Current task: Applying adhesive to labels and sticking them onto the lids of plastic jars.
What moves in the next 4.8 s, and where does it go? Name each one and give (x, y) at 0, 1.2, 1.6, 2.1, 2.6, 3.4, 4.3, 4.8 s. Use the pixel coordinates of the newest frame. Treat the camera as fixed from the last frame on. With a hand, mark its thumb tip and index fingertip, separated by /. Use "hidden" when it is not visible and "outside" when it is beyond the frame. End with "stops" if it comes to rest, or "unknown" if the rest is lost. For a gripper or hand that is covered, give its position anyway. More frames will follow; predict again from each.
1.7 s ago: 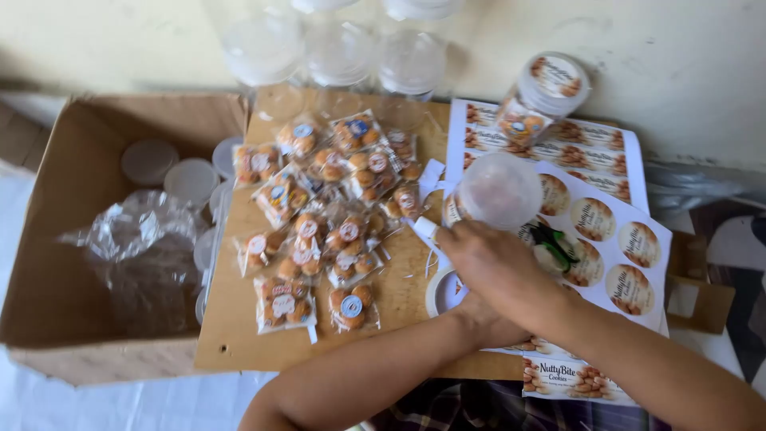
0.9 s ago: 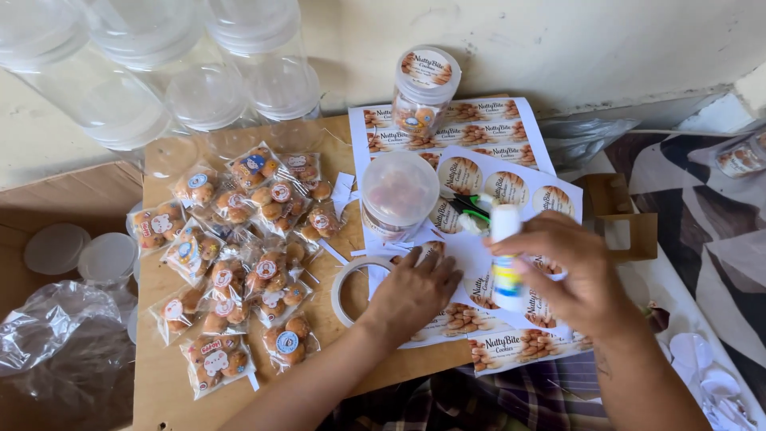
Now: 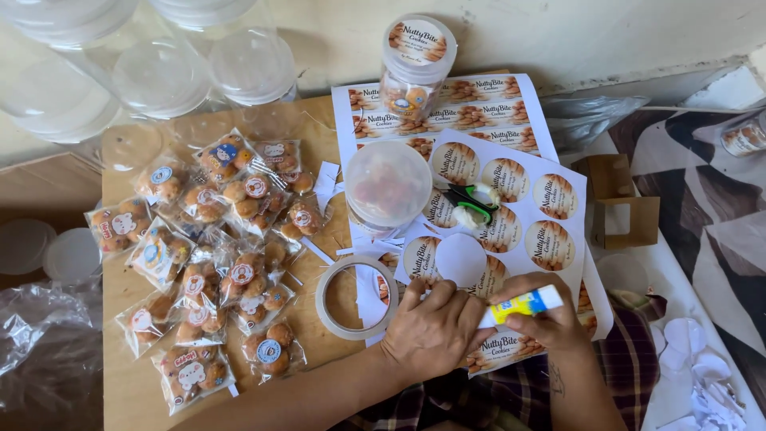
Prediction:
glue stick: (519, 306) (531, 289) (529, 273) (509, 269) (528, 275) (508, 304) (506, 294) (519, 298)
round NuttyBite label: (461, 259) (485, 289) (480, 290) (486, 292) (484, 290) (481, 291) (467, 298) (471, 298)
left hand: (497, 328)/(475, 307) (462, 330)/(468, 302) (471, 332)/(469, 288) (467, 322)/(471, 286) (468, 324)/(468, 287) (466, 326)/(468, 288) (472, 342)/(460, 327) (463, 336)/(465, 306)
right hand: (509, 321)/(495, 302) (518, 303)/(506, 282) (515, 278)/(521, 264) (491, 271)/(504, 265) (510, 279)/(526, 278) (489, 313)/(497, 302) (489, 304)/(494, 290) (502, 307)/(505, 294)

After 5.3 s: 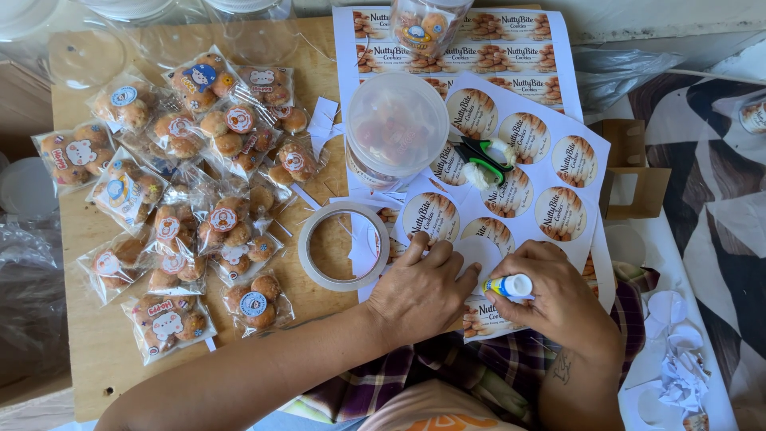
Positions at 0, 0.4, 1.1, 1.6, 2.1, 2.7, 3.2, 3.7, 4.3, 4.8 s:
glue stick: (509, 286) (518, 283) (557, 249) (495, 275) (492, 276) (460, 250) (442, 255) (422, 260) stops
round NuttyBite label: (478, 263) (479, 263) (475, 235) (474, 232) (474, 232) (482, 232) (480, 223) (451, 111) (420, 110) (415, 119)
left hand: (465, 296)/(471, 268) (460, 289)/(471, 268) (458, 279)/(473, 248) (454, 289)/(478, 246) (464, 302)/(500, 260) (471, 262)/(450, 215) (444, 232)/(425, 222) (411, 180)/(341, 108) (424, 188)/(353, 101) (427, 180)/(355, 100)
right hand: (486, 297)/(490, 282) (496, 292)/(500, 277) (542, 261)/(569, 242) (490, 286)/(497, 264) (484, 289)/(494, 269) (458, 288)/(494, 207) (503, 248)/(497, 242) (477, 81)/(473, 84) (454, 89)/(455, 95) (440, 102)/(447, 110)

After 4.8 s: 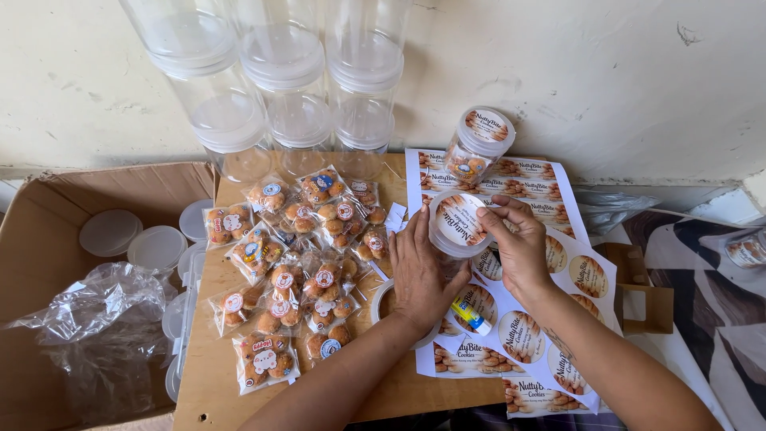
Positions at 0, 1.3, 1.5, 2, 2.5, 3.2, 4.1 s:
round NuttyBite label: (462, 220) (466, 221) (465, 223) (464, 227) (462, 228) (454, 231) (453, 235)
left hand: (468, 264)/(424, 204) (475, 271)/(426, 206) (477, 272)/(426, 207) (479, 272)/(436, 206) (479, 271)/(446, 232) (478, 271)/(440, 233) (474, 270)/(419, 208)
right hand: (478, 211)/(482, 217) (480, 238)/(470, 230) (476, 245)/(465, 233) (474, 263)/(465, 252) (482, 263)/(464, 229) (434, 294)/(443, 207) (444, 283)/(433, 203)

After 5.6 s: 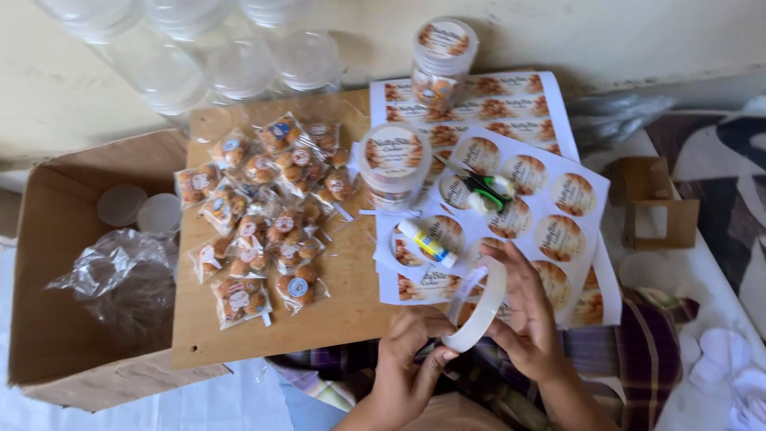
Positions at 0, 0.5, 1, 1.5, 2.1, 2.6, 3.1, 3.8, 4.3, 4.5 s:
roll of clear tape: (474, 304) (469, 320) (470, 323) (450, 336) (443, 319) (445, 337) (446, 335) (462, 351) (480, 328) (477, 324)
left hand: (449, 348)/(452, 332) (450, 346)/(472, 349) (447, 360)/(467, 367) (426, 347)/(432, 371) (407, 331)/(434, 315) (406, 340)/(426, 324) (410, 333)/(413, 325) (452, 366)/(450, 356) (435, 359)/(433, 349) (431, 357)/(434, 339)
right hand: (491, 314)/(503, 249) (487, 303)/(488, 291) (481, 300)/(486, 271) (468, 324)/(472, 308) (478, 327)/(483, 304) (474, 351)/(492, 331) (482, 351)/(501, 339) (475, 363)/(506, 352) (532, 330)/(565, 318) (526, 318)/(548, 303)

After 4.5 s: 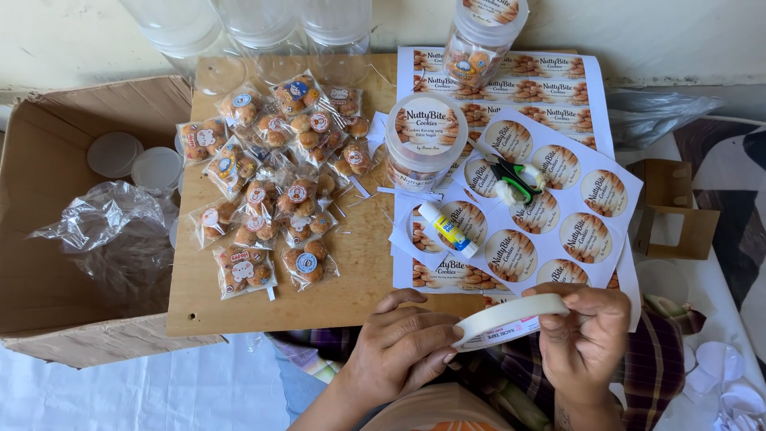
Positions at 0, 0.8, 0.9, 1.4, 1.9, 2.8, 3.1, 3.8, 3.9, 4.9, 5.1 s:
roll of clear tape: (509, 322) (471, 73) (464, 92) (471, 111) (463, 112) (478, 127) (482, 120) (482, 139) (478, 136) (467, 115) (468, 118)
left hand: (450, 351)/(455, 332) (440, 38)/outside (450, 62)/(433, 84) (413, 101)/(421, 131) (413, 133)/(429, 146) (402, 143)/(422, 153) (452, 165)/(441, 157) (422, 174)/(445, 162) (444, 184)/(453, 170) (443, 144)/(454, 132) (468, 131)/(431, 140)
right hand: (548, 317)/(574, 304) (494, 101)/(517, 61) (477, 125)/(497, 97) (518, 150)/(536, 104) (500, 173)/(499, 120) (547, 169)/(509, 157) (491, 179)/(489, 152) (553, 177)/(509, 173) (524, 183)/(497, 172) (506, 166)/(490, 152) (499, 164)/(490, 159)

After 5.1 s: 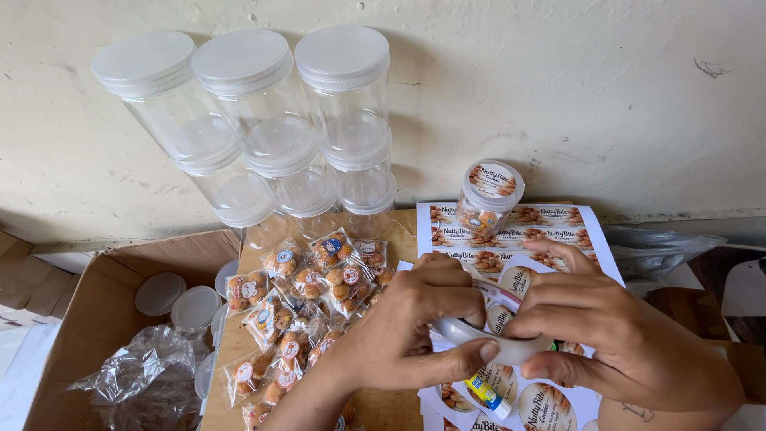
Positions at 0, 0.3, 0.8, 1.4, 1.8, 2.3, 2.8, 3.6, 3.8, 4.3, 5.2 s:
roll of clear tape: (491, 323) (482, 346) (490, 333) (506, 320) (503, 325) (500, 321) (492, 329) (506, 328) (512, 290) (475, 264) (464, 265)
left hand: (494, 348)/(461, 343) (438, 339)/(432, 335) (457, 374)/(464, 357) (445, 344)/(485, 338) (467, 360)/(482, 351) (459, 355)/(489, 343) (457, 375)/(481, 311) (484, 367)/(480, 341) (502, 375)/(488, 374) (502, 335)/(474, 358) (478, 337)/(493, 379)
right hand: (524, 368)/(514, 352) (558, 389)/(521, 371) (537, 378)/(516, 356) (546, 365)/(524, 348) (552, 369)/(528, 348) (556, 356)/(525, 340) (516, 365)/(518, 359) (527, 382)/(550, 369) (561, 347)/(572, 332) (515, 327)/(539, 307) (518, 318)/(547, 306)

